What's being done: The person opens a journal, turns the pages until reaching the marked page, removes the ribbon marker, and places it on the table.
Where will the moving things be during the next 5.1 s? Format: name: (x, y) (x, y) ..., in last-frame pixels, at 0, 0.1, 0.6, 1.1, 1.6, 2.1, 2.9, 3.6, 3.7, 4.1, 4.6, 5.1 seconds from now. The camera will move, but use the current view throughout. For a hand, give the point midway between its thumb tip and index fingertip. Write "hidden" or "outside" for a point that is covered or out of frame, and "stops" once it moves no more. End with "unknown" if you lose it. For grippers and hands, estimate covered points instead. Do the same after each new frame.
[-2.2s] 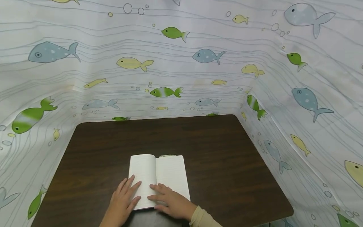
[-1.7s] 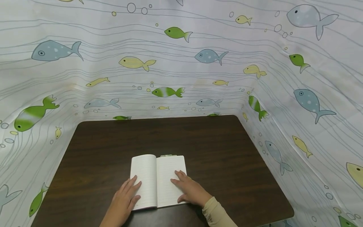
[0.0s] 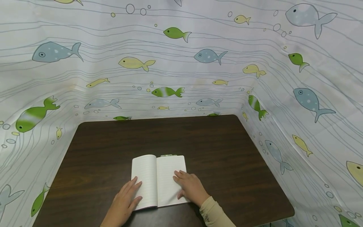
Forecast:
left hand: (138, 193) (138, 193) (138, 192) (137, 192) (129, 191) (135, 190) (139, 194) stops
right hand: (172, 190) (172, 190) (172, 178) (155, 190) (146, 204) (146, 203) (171, 192) (175, 192) (174, 192) (175, 192) (173, 191) (175, 178)

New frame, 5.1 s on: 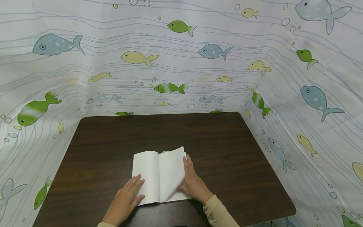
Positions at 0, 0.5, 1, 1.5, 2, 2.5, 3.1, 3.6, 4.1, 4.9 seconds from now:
left hand: (140, 191) (140, 191) (136, 191) (134, 186) (133, 182) (139, 190) stops
right hand: (177, 175) (164, 184) (151, 201) (149, 202) (148, 201) (152, 199) (165, 193) (173, 189) (173, 188) (174, 186)

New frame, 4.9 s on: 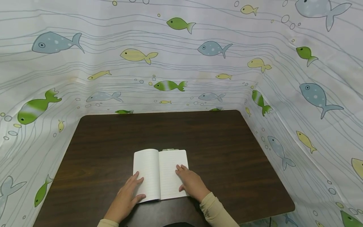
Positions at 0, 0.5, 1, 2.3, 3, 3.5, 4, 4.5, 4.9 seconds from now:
left hand: (140, 190) (140, 190) (140, 190) (140, 190) (129, 180) (136, 187) (138, 189) stops
right hand: (174, 184) (177, 185) (178, 186) (162, 184) (152, 198) (152, 195) (169, 188) (176, 186) (176, 186)

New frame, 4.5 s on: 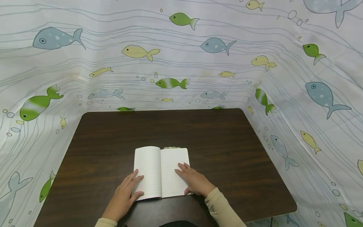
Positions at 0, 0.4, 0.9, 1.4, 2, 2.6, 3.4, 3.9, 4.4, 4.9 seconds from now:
left hand: (140, 187) (140, 187) (140, 187) (140, 187) (140, 187) (140, 187) (128, 175) (139, 184) stops
right hand: (177, 184) (177, 184) (177, 184) (177, 183) (175, 180) (170, 170) (149, 197) (155, 192) (176, 185) (180, 184)

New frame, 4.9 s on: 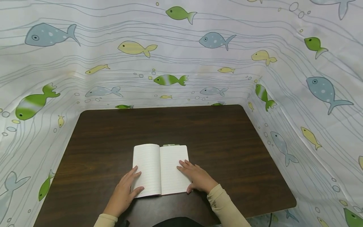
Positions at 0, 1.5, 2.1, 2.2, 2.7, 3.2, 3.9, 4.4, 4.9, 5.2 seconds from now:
left hand: (139, 183) (139, 183) (133, 179) (132, 178) (138, 181) (139, 183) stops
right hand: (179, 181) (169, 167) (150, 190) (150, 191) (150, 190) (170, 182) (179, 181) (177, 175) (182, 164) (164, 175)

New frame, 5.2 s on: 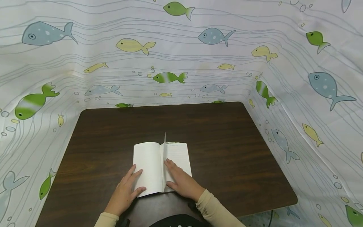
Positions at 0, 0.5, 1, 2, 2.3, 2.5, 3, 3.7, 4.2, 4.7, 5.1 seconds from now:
left hand: (140, 182) (135, 179) (130, 173) (138, 180) (139, 180) (139, 180) (139, 180) (140, 180) (140, 180) (138, 179) (132, 174)
right hand: (163, 174) (152, 186) (150, 187) (177, 179) (179, 179) (179, 179) (179, 178) (178, 177) (182, 162) (158, 176) (151, 186)

